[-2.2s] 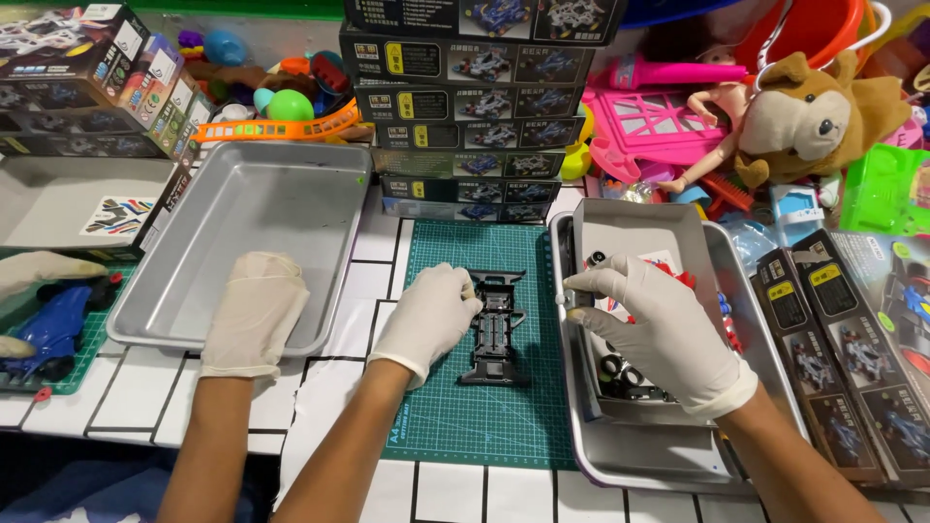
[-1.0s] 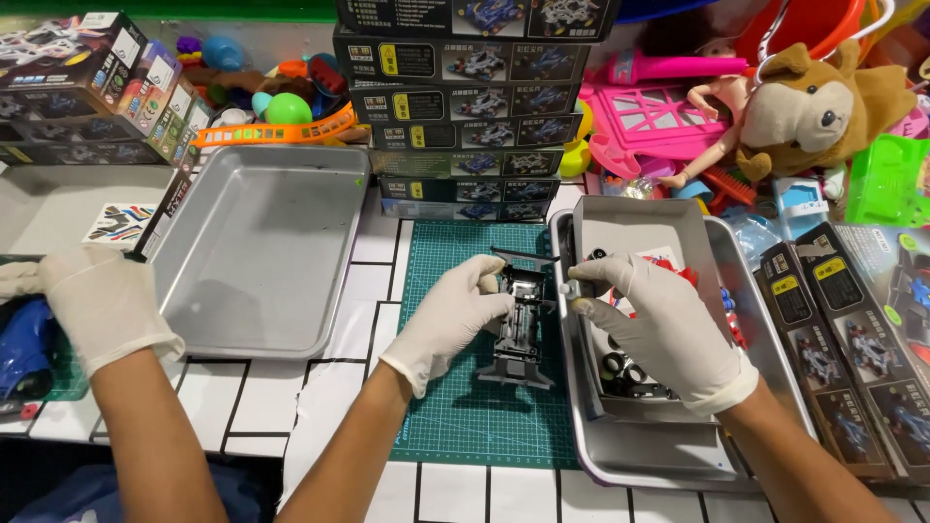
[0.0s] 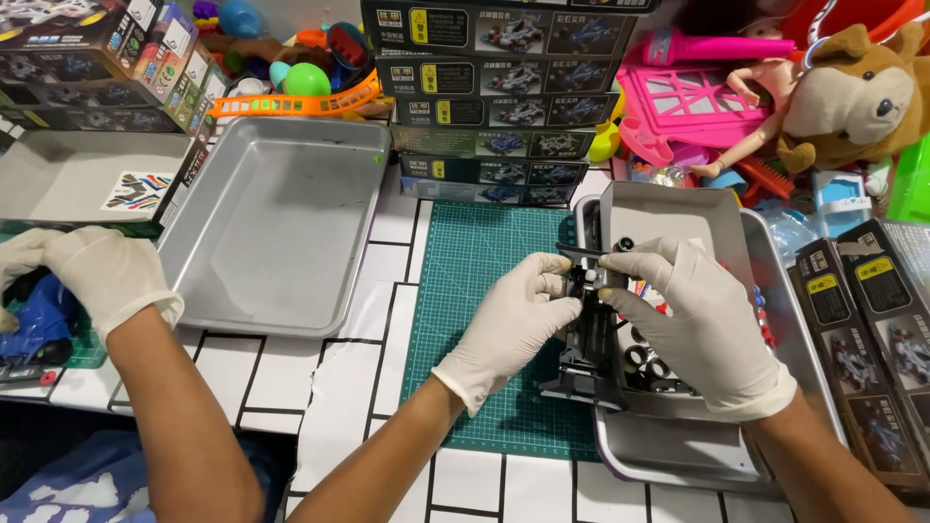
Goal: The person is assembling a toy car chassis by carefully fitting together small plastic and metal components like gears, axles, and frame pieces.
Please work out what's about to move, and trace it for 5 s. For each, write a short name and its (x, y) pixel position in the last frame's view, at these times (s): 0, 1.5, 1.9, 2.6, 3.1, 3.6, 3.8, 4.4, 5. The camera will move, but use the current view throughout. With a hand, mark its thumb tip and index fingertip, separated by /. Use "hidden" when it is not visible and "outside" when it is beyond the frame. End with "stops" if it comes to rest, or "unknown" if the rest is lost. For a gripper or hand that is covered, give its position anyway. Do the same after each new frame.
black toy car chassis: (589, 328) (597, 321) (598, 322) (604, 324) (608, 326) (598, 322) stops
left hand: (578, 304)/(579, 272) (582, 280)/(573, 270) (585, 282)/(573, 274) (591, 286)/(577, 280) (599, 287)/(580, 269) (587, 278)/(570, 262) (577, 279)/(569, 266) stops
right hand: (609, 294)/(609, 260) (618, 280)/(616, 276) (621, 283)/(618, 281) (619, 287)/(626, 299) (613, 284)/(622, 280) (612, 291)/(611, 267) (607, 308)/(612, 271) (604, 308)/(612, 275) (613, 303)/(615, 280)

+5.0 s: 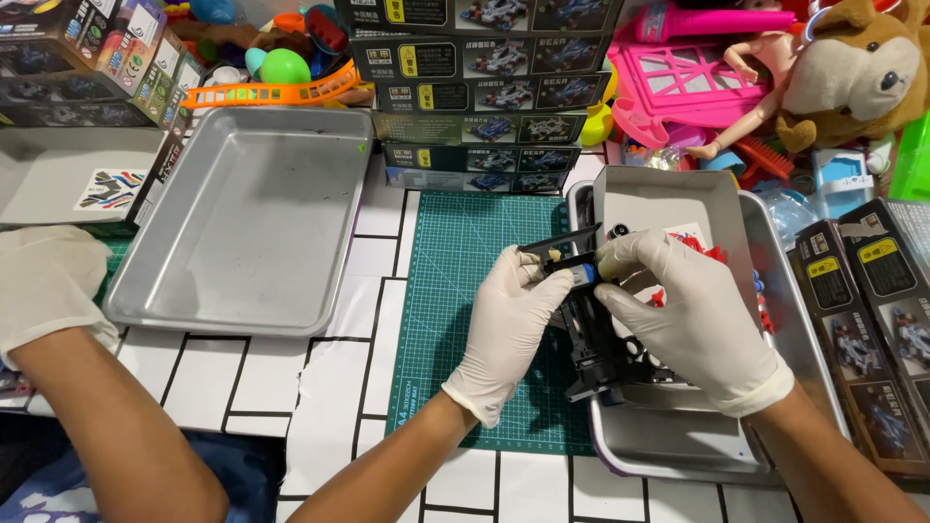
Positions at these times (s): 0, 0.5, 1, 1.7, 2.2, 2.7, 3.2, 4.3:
right hand: (605, 293)/(606, 269) (597, 288)/(602, 271) (599, 276)/(601, 268) (605, 275)/(604, 273) (596, 275)/(598, 273) (605, 277)/(605, 273) stops

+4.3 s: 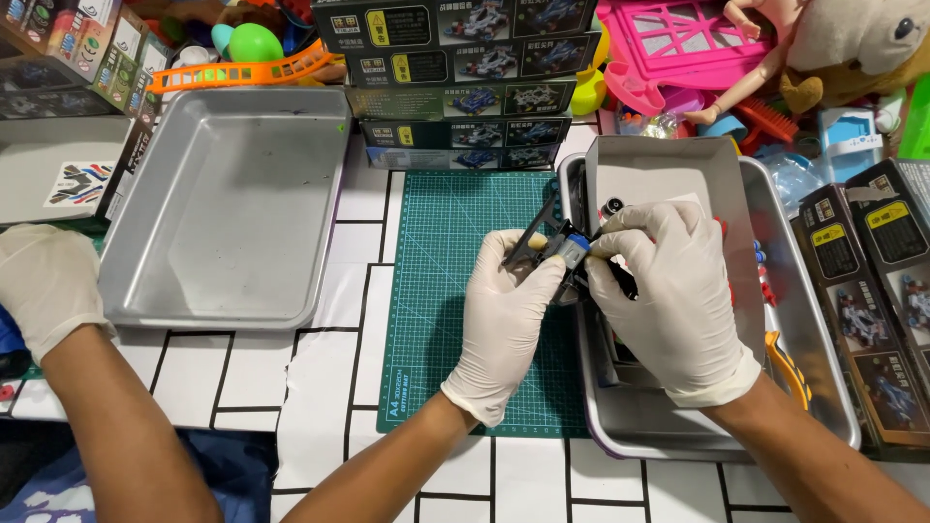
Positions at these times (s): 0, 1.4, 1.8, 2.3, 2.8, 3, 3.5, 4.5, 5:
left hand: (561, 259)/(541, 248) (571, 266)/(565, 246) (569, 261)/(561, 239) (571, 268)/(562, 246) (575, 267)/(566, 251) (574, 264)/(558, 250) (558, 253)/(533, 226) (580, 272)/(563, 218) (574, 271)/(559, 215)
right hand: (598, 248)/(602, 246) (593, 262)/(591, 264) (605, 252)/(588, 240) (592, 262)/(593, 264) (592, 266)/(593, 254) (603, 254)/(591, 243) (596, 279)/(580, 242) (586, 270)/(603, 245) (589, 274)/(600, 248)

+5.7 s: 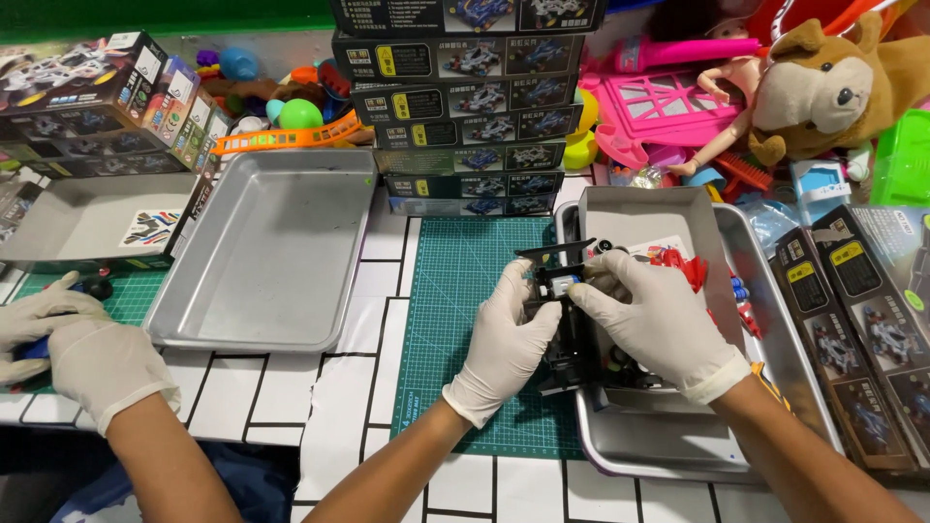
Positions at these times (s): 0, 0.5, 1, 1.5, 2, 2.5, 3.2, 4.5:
black toy car chassis: (564, 320) (554, 313) (516, 326) (518, 336) (521, 331) (520, 332) (526, 335) (532, 328)
small silver and blue motor: (561, 286) (545, 273) (510, 282) (521, 296) (523, 295) (523, 297) (528, 299) (532, 301)
left hand: (557, 312)/(546, 259) (548, 287)/(539, 252) (522, 279)/(509, 269) (523, 294)/(516, 271) (523, 308)/(511, 268) (527, 309)/(501, 264) (539, 302)/(509, 272) (529, 305)/(526, 284)
right hand: (573, 292)/(583, 276) (611, 266)/(612, 246) (628, 275)/(624, 265) (611, 311)/(611, 297) (608, 296)/(619, 276) (642, 287)/(632, 271) (629, 363)/(623, 354) (648, 316)/(590, 269)

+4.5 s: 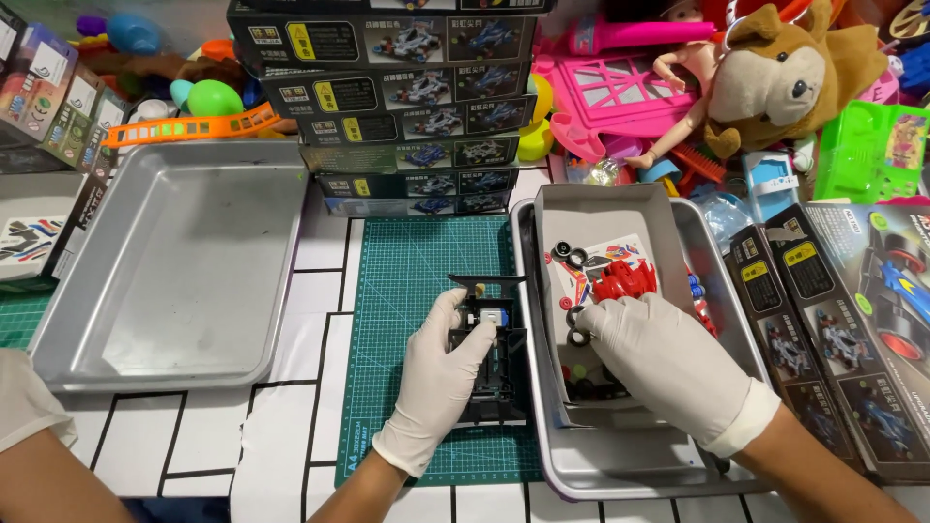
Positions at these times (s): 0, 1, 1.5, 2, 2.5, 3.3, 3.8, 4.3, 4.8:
black toy car chassis: (493, 353) (493, 373) stops
small green gear: hidden (516, 330) (504, 333) (493, 324) (495, 322) (504, 324) (509, 331) (516, 320) (505, 330)
left hand: (489, 323)/(486, 296) (503, 336)/(519, 329) (500, 329)/(515, 333) (483, 318)/(507, 321) (485, 321)/(506, 321) (498, 329)/(509, 322) (503, 333)/(513, 327) (499, 335)/(512, 330) (507, 340)/(510, 327)
right hand: (614, 327)/(553, 281) (556, 335)/(563, 330) (508, 351)/(520, 341) (534, 336)/(511, 331) (535, 333)/(513, 320) (555, 313)/(536, 321) (564, 318)/(534, 319) (564, 316)/(534, 308) (552, 321)/(507, 318)

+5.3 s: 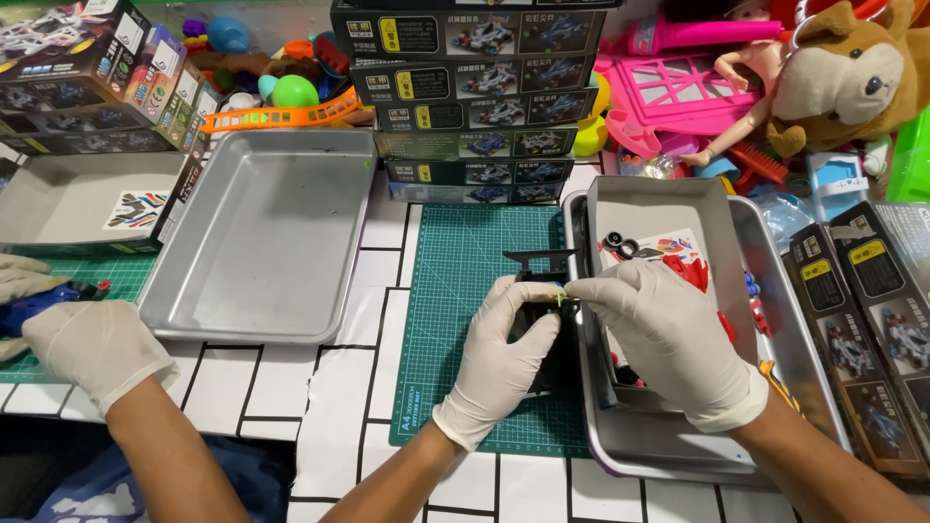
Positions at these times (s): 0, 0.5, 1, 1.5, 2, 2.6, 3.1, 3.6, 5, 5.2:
small green gear: (559, 298) (553, 293) (554, 294) (547, 293) (538, 290) (527, 285) stops
thin metal axle: (639, 260) (647, 259) (645, 259) (649, 257) (638, 254) (648, 256) (638, 263) (570, 278) (577, 280) (577, 282)
left hand: (552, 316)/(562, 296) (551, 319)/(547, 266) (553, 319)/(556, 275) (545, 314)/(543, 272) (538, 303)/(531, 271) (527, 297)/(518, 265) (531, 297)/(522, 265) (532, 295)/(513, 266) (534, 298)/(525, 264) (532, 298)/(527, 264)
right hand: (595, 299)/(574, 285) (590, 297)/(586, 282) (591, 293)/(583, 280) (612, 289)/(576, 283) (610, 286)/(601, 271) (600, 288)/(587, 274) (600, 301)/(575, 282) (599, 291)/(582, 279) (586, 297)/(584, 281) (586, 296)/(585, 280)

